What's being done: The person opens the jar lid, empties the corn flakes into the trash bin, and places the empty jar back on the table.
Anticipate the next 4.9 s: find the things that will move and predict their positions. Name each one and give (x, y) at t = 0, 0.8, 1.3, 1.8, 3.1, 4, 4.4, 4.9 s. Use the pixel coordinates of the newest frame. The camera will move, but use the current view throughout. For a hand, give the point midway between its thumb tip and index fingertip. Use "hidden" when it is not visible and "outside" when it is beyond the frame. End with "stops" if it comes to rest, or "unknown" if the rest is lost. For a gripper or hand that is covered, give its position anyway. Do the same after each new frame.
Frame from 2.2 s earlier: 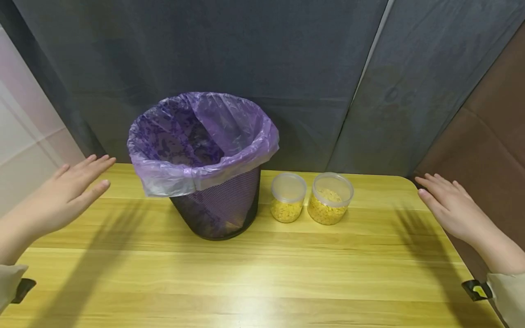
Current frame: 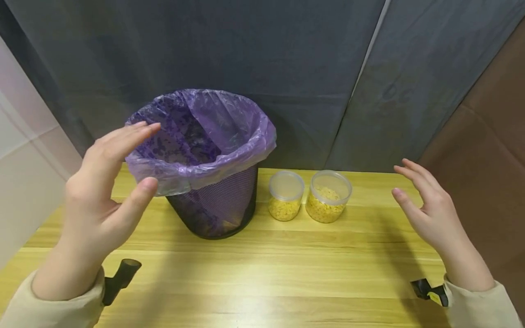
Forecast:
left hand: (141, 156) (221, 192) (252, 195) (262, 193) (270, 195) stops
right hand: (381, 180) (360, 169) (343, 164) (329, 162) (288, 166) (275, 177) (272, 180) (272, 182)

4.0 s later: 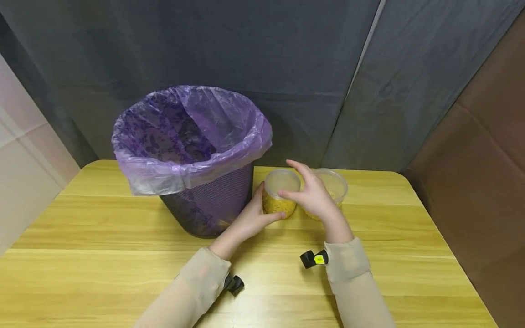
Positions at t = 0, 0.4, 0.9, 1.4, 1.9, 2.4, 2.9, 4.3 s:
clear plastic jar of corn flakes: (280, 200) (279, 199) (280, 200) (281, 202) (283, 206) (285, 210) (288, 211) (284, 240)
translucent round jar lid: (282, 183) (281, 183) (281, 184) (282, 186) (284, 188) (285, 190) (289, 191) (286, 222)
left hand: (264, 195) (263, 195) (263, 195) (264, 197) (266, 198) (268, 200) (271, 201) (271, 231)
right hand: (271, 175) (268, 179) (268, 181) (269, 183) (270, 185) (272, 188) (276, 189) (273, 220)

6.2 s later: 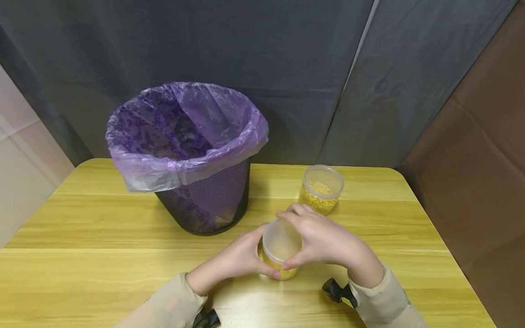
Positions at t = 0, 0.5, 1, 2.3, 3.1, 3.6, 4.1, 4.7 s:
right hand: (269, 239) (271, 242) (269, 244) (270, 245) (270, 245) (275, 252) (268, 245) (272, 243)

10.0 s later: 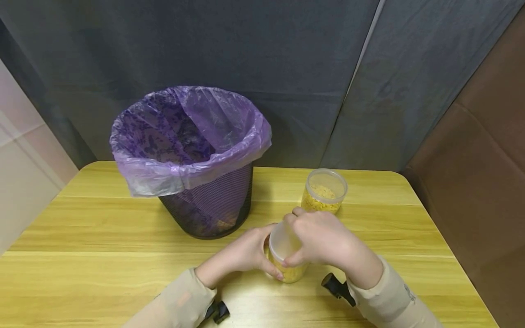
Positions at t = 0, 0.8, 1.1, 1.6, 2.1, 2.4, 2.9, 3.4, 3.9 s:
right hand: (275, 244) (275, 245) (272, 243) (267, 236) (271, 239) (273, 240) (274, 242) stops

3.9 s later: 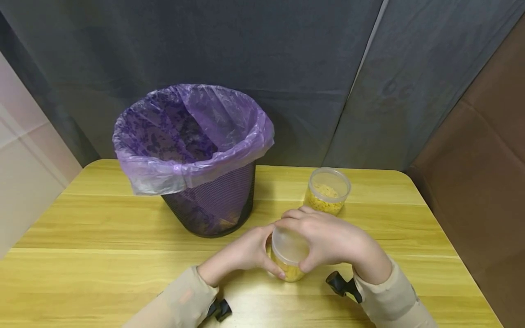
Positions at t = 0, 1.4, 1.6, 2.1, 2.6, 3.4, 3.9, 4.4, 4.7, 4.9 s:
translucent round jar lid: (293, 242) (293, 241) (293, 240) (293, 240) (293, 242) (311, 225) (328, 220) (344, 213) (355, 211) (363, 208)
right hand: (278, 244) (274, 238) (275, 237) (276, 238) (276, 241) (295, 222) (311, 216) (326, 209) (336, 207) (345, 204)

